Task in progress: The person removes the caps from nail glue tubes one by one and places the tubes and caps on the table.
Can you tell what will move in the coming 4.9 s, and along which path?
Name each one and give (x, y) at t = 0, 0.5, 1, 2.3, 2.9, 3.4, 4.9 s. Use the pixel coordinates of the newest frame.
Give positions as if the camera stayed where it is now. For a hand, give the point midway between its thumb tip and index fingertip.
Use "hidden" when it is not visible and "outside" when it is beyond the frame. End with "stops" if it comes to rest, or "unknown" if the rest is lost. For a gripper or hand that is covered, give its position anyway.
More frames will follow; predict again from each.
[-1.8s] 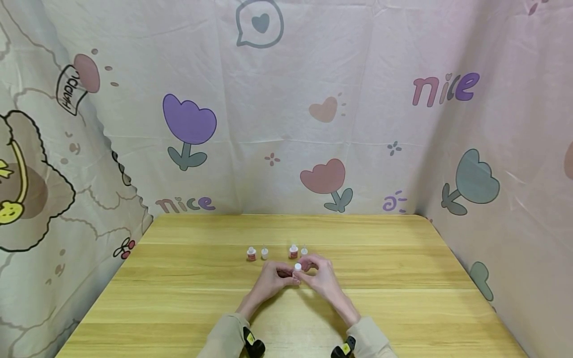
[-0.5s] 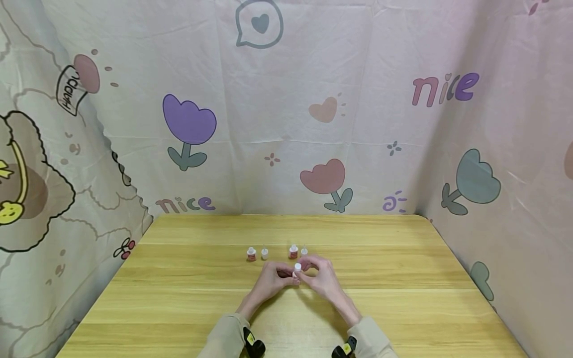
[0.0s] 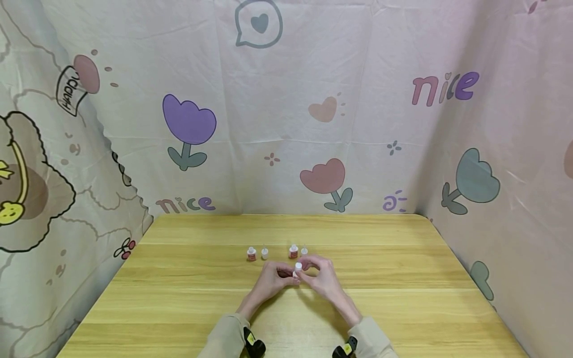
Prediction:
white cap with brush: (298, 266) (299, 266) (299, 265) (301, 263) (303, 262) (305, 261) (314, 254)
right hand: (291, 271) (292, 270) (292, 269) (295, 267) (295, 265) (297, 264) (310, 257)

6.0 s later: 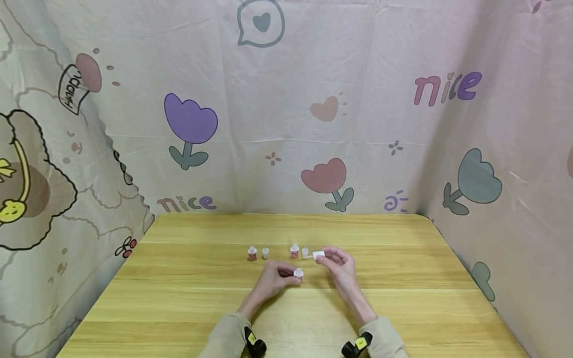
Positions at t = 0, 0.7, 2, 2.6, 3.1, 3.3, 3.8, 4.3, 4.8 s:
small pink nail glue bottle: (298, 275) (299, 276) (299, 275) (299, 275) (299, 275) (301, 275) (312, 273) (325, 267) (333, 261)
white cap with brush: (318, 256) (320, 257) (316, 259) (319, 257) (322, 255) (324, 256) (337, 257) (345, 256) (349, 254)
left hand: (296, 281) (296, 281) (296, 281) (295, 281) (296, 281) (298, 281) (310, 278) (323, 272) (331, 265)
right hand: (315, 258) (313, 259) (312, 263) (312, 260) (315, 259) (318, 260) (332, 259) (340, 260) (343, 258)

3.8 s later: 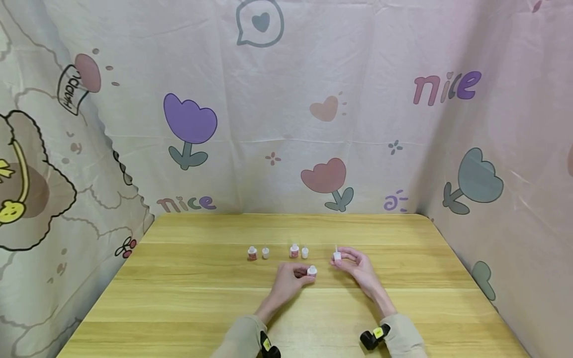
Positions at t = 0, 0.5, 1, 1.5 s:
small pink nail glue bottle: (312, 272) (324, 267) (332, 261) (335, 256)
white cap with brush: (337, 257) (345, 256) stops
left hand: (310, 278) (323, 272) (330, 265) (332, 260)
right hand: (332, 259) (340, 259) (343, 257) (344, 257)

